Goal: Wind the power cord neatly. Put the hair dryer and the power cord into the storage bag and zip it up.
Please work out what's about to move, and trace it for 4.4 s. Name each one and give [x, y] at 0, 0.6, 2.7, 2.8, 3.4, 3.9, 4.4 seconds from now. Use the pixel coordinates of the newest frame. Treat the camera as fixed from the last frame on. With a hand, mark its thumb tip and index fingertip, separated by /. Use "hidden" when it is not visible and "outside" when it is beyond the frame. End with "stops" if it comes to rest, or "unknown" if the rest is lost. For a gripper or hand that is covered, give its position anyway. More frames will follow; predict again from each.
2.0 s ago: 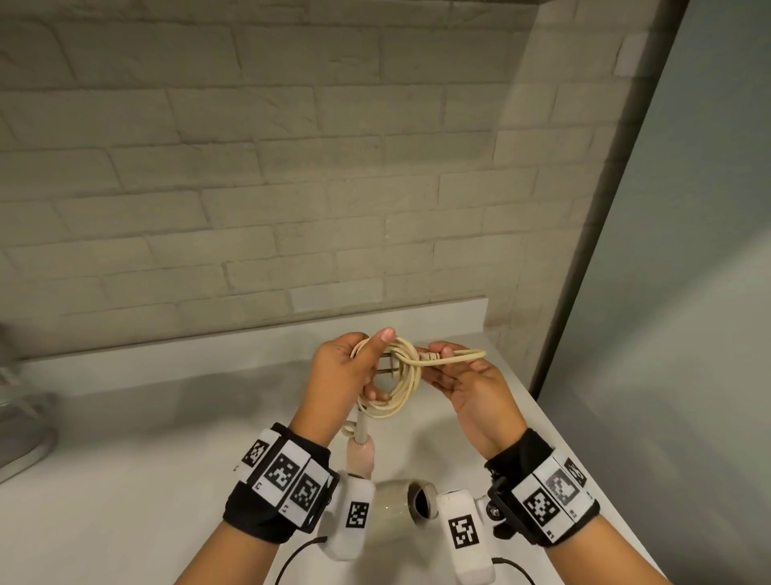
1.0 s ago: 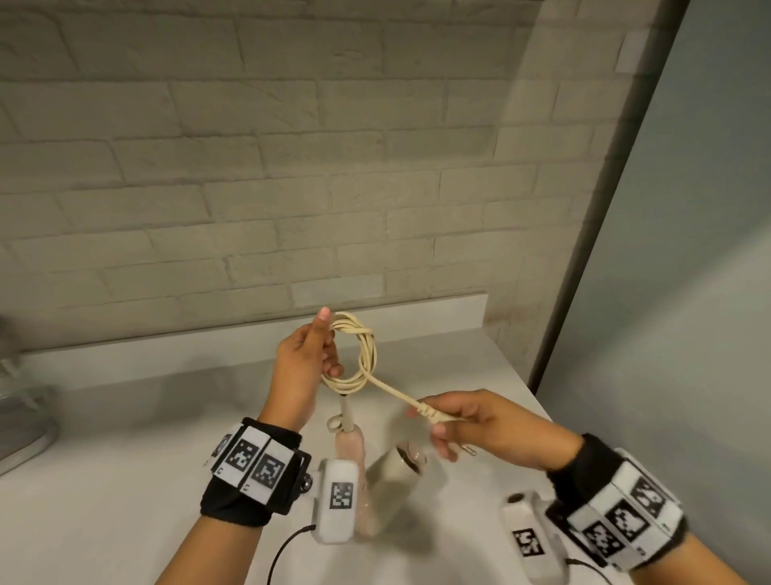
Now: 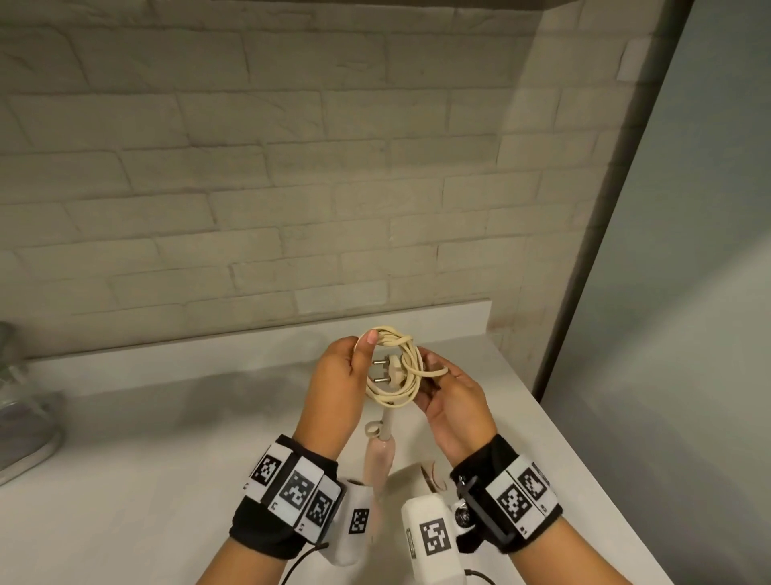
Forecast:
cream power cord with plug: [394, 367] [406, 365] [384, 511] stops
pink and cream hair dryer: [392, 495] [396, 510] [532, 490] stops
left hand: [370, 330]/[377, 360] [380, 330]/[391, 346] unknown
right hand: [428, 357]/[409, 350] [385, 372]/[386, 357] unknown

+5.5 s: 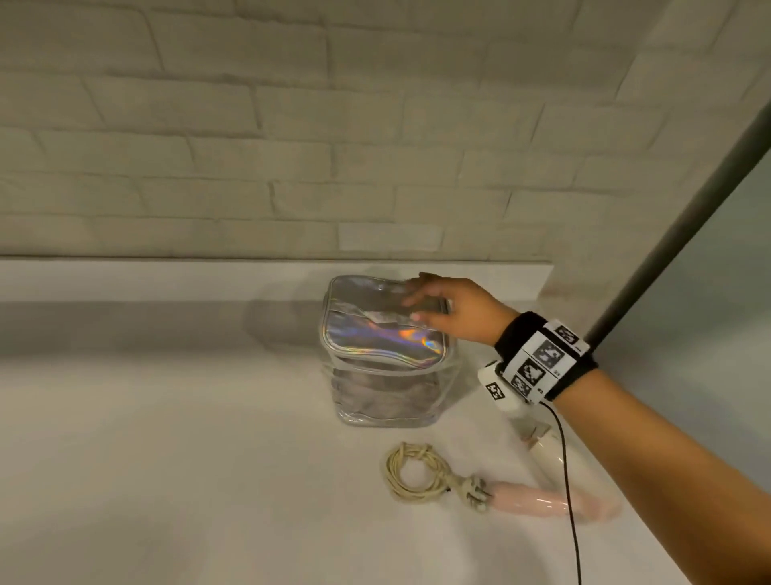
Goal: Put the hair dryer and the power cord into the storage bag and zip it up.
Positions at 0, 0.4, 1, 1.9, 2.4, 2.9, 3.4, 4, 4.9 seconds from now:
cream power cord with plug: [417, 472] [417, 472] [417, 472] [417, 472] [419, 490] [478, 165] [347, 396] [336, 466] hidden
pink and cream hair dryer: [564, 485] [564, 485] [564, 485] [564, 485] [564, 490] [420, 390] [405, 456] [398, 470] hidden
clear storage bag with holographic lid: hidden hidden hidden [380, 360] [377, 371] [390, 451] [381, 452] [385, 455] [385, 446]

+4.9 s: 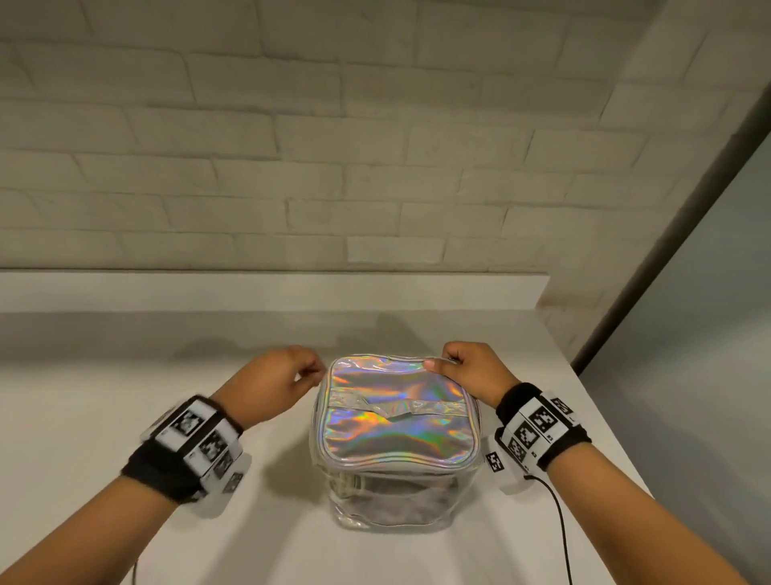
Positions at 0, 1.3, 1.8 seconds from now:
clear storage bag with holographic lid: [395, 439] [408, 433] [414, 422]
left hand: [321, 373]/[320, 379] [387, 385]/[391, 356] [387, 369]/[390, 354]
right hand: [424, 360]/[457, 373] [458, 488]/[479, 499] [462, 447]/[504, 445]

